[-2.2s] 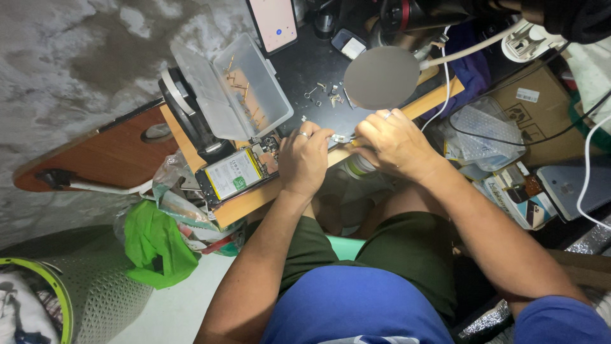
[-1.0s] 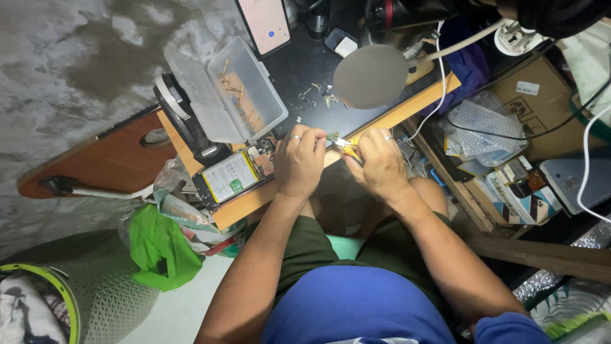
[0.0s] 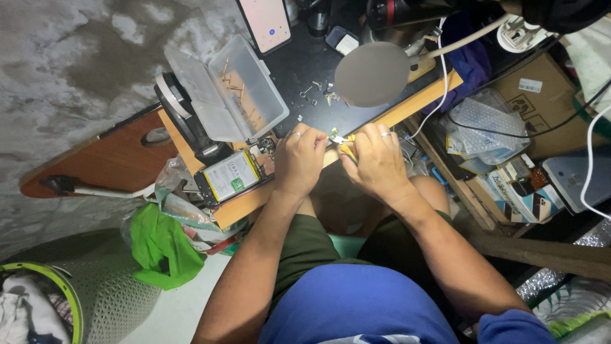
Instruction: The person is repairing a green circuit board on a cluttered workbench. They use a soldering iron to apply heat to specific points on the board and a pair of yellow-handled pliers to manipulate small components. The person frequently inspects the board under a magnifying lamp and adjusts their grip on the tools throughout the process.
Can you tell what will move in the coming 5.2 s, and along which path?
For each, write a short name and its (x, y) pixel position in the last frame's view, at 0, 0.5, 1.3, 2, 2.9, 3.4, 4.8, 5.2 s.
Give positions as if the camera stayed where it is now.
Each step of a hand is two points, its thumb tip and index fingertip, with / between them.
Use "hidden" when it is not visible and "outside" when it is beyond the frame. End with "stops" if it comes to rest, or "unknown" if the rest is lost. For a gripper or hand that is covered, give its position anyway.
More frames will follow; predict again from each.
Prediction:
yellow-handled pliers: (347, 145) (347, 145) (345, 149) (344, 146) (344, 142) (366, 160) (361, 171) (340, 144)
right hand: (343, 156)/(357, 150) (343, 154)/(356, 149) (343, 161)/(359, 157) (346, 156)/(357, 145) (341, 150)/(355, 139) (359, 166)/(377, 172) (353, 181)/(373, 184) (338, 156)/(348, 151)

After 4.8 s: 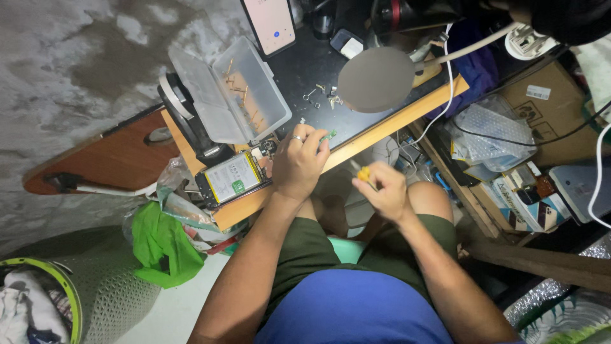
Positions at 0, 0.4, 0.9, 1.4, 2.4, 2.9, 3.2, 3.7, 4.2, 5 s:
yellow-handled pliers: (363, 174) (342, 147) (341, 148) (340, 147) (337, 149) (336, 148) (336, 148) (335, 149) (335, 150) (352, 146)
right hand: (355, 184)/(375, 188) (339, 158)/(349, 154) (340, 159)/(350, 155) (337, 159)/(349, 156) (336, 161)/(347, 156) (335, 160)/(344, 154) (337, 161)/(346, 153) (336, 161)/(345, 151) (332, 158)/(346, 151) (346, 154)/(367, 158)

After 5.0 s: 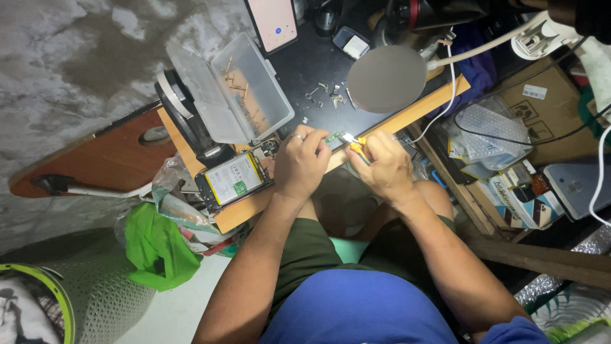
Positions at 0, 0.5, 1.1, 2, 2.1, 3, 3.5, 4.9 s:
right hand: (350, 152)/(371, 157) (345, 153)/(360, 151) (344, 153)/(363, 150) (346, 143)/(357, 140) (348, 142)/(359, 140) (340, 149)/(359, 147) (342, 147)/(353, 137) (345, 149)/(363, 146)

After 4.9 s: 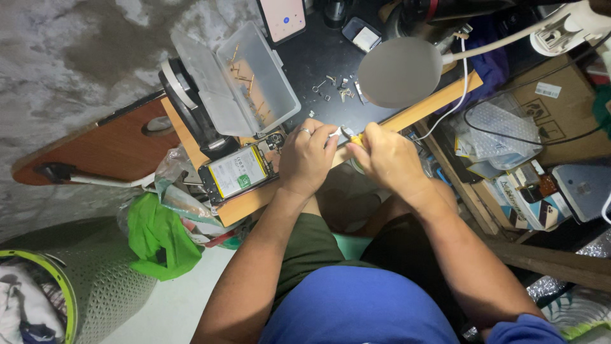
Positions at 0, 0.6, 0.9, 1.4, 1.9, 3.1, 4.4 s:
yellow-handled pliers: (355, 139) (354, 142) (363, 134) (363, 134) (363, 129) (368, 129) (358, 150)
left hand: (337, 138)/(334, 129) (336, 139)/(336, 129) (336, 138)/(335, 128) (332, 138)/(333, 121) (333, 137)/(335, 124) (338, 135)/(337, 133) (342, 149)/(337, 139)
right hand: (350, 146)/(369, 144) (348, 152)/(368, 151) (362, 148)/(374, 140) (362, 146)/(375, 138) (367, 142)/(378, 133) (366, 142)/(381, 133) (354, 156)/(370, 155)

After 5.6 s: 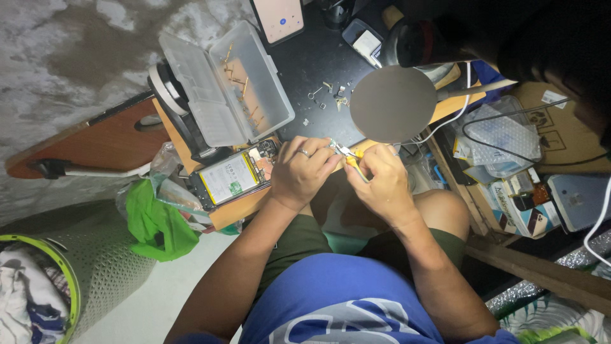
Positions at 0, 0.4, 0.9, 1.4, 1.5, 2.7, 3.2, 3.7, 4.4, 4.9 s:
yellow-handled pliers: (351, 158) (352, 154) (364, 150) (354, 151) (355, 150) (337, 142) (349, 135) (353, 212) hidden hidden
small green circuit board piece: (333, 146) (335, 146) (335, 145) (335, 144) (335, 145) hidden (328, 137) (335, 133) (334, 116) (340, 128)
left hand: (339, 157)/(332, 153) (339, 157)/(332, 154) (337, 157)/(330, 153) (333, 158)/(328, 154) (334, 159)/(328, 154) (333, 155)/(336, 143) (335, 153)/(335, 144) (340, 143)/(335, 142) (334, 142)/(337, 129) (338, 142)/(332, 133)
right hand: (348, 166)/(364, 172) (347, 157)/(366, 164) (358, 154)/(369, 142) (343, 153)/(345, 152) (343, 151)/(346, 149) (333, 150)/(345, 146) (340, 140)/(348, 133) (352, 216)/(356, 212) (323, 185)/(328, 181) (321, 178)/(325, 175)

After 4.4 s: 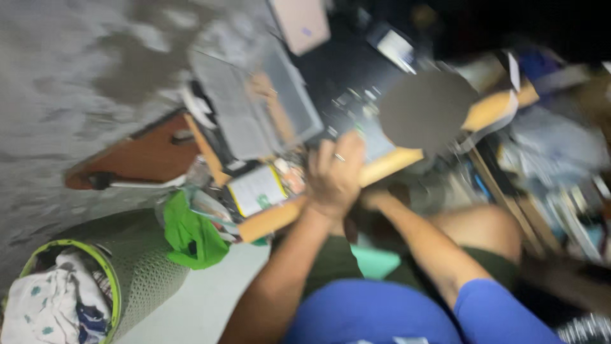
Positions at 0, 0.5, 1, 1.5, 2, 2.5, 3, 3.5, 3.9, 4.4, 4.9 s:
yellow-handled pliers: hidden hidden hidden (482, 207) (423, 180) (419, 186) (390, 190) (441, 136) hidden hidden hidden
small green circuit board piece: (359, 129) (364, 141) (359, 136) (365, 128) (352, 120) (339, 112) (327, 104) stops
long green circuit board: hidden hidden hidden (449, 181) (388, 152) (385, 152) (357, 154) stops
left hand: (358, 156)/(360, 143) (361, 156)/(355, 147) (361, 152)/(355, 148) (359, 141)/(355, 142) (343, 133)/(340, 132) (329, 122)/(326, 117) (349, 156)/(346, 140) (348, 152)/(352, 137) stops
right hand: (350, 195)/(356, 191) (348, 188)/(353, 185) (371, 197)/(374, 192) (451, 204)/(473, 188) (403, 179)/(415, 167) (395, 182)/(409, 170) (364, 187)/(378, 175) (424, 140)/(446, 129) (414, 100)/(417, 84) (375, 177)/(374, 172) (368, 193)/(356, 188)

